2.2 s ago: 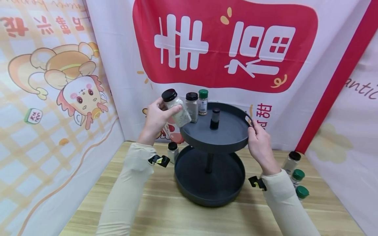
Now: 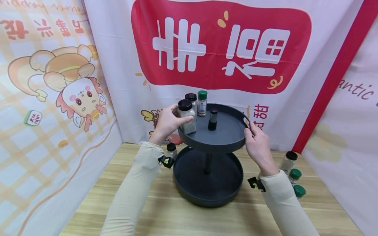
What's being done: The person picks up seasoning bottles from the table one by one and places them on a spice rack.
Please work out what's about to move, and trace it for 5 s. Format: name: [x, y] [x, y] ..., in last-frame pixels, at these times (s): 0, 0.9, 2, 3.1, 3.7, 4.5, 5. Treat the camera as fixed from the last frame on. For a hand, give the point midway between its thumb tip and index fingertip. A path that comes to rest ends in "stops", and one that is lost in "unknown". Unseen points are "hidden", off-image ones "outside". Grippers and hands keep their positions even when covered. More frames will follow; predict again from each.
left hand: [186, 113] [186, 113] [163, 125] [166, 148] [170, 147] stops

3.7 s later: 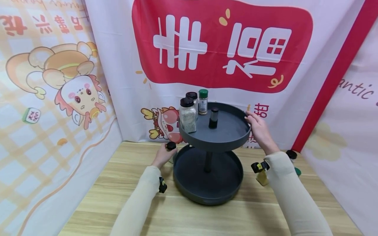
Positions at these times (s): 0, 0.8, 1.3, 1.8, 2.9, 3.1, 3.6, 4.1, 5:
black-capped glass jar of white powder: [171, 152] [172, 152] [172, 151] [172, 152] [169, 152] [167, 150] [166, 147] [164, 141] [164, 130]
left hand: [170, 146] [172, 148] [172, 148] [172, 149] [168, 148] [166, 147] [165, 144] [163, 138] [162, 125]

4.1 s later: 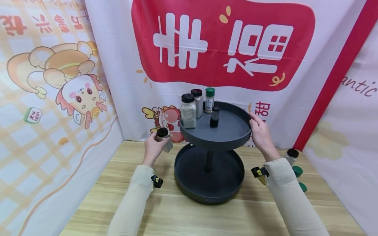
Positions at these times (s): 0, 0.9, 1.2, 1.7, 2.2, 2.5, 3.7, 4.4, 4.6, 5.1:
black-capped glass jar of white powder: [165, 140] [164, 130] [163, 125] [163, 120] [165, 113] [167, 110] [181, 108] [187, 110] [187, 112] [189, 116]
left hand: [164, 137] [162, 125] [162, 119] [161, 113] [163, 107] [165, 105] [179, 101] [185, 104] [186, 105] [189, 111]

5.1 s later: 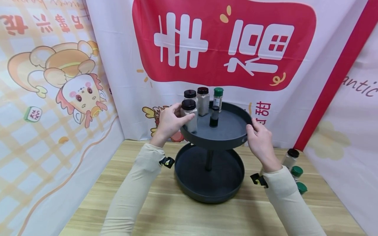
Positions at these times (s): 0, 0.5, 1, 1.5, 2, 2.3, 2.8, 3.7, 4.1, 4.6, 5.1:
small green-capped spice bottle: [301, 189] [301, 189] [301, 189] [301, 189] [301, 189] [301, 189] [301, 189] [301, 189] [301, 189] [301, 189] [294, 191]
left hand: [189, 111] [188, 114] [188, 114] [178, 112] [170, 127] [170, 137] [173, 149] [174, 159] stops
right hand: [247, 120] [247, 120] [248, 120] [248, 119] [252, 126] [251, 137] [259, 147] [284, 162] [290, 171] [291, 180] [292, 187]

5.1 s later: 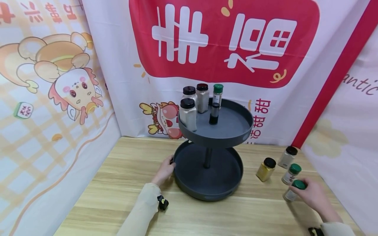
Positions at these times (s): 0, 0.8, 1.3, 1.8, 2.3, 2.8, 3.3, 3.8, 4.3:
small green-capped spice bottle: [294, 191] [293, 190] [290, 187] [282, 181] [271, 179] [257, 171] [245, 162] [240, 159] [239, 159]
right hand: [290, 185] [289, 189] [287, 188] [280, 179] [267, 176] [254, 166] [241, 159] [235, 156] [235, 157]

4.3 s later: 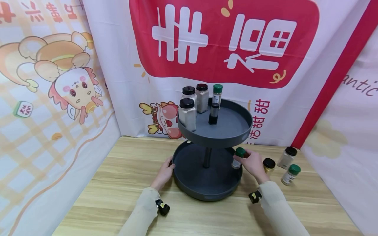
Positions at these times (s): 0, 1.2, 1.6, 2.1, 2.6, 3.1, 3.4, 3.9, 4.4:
right hand: [234, 157] [233, 156] [233, 157] [233, 156] [238, 154] [251, 149] [259, 147] [266, 155] [264, 161]

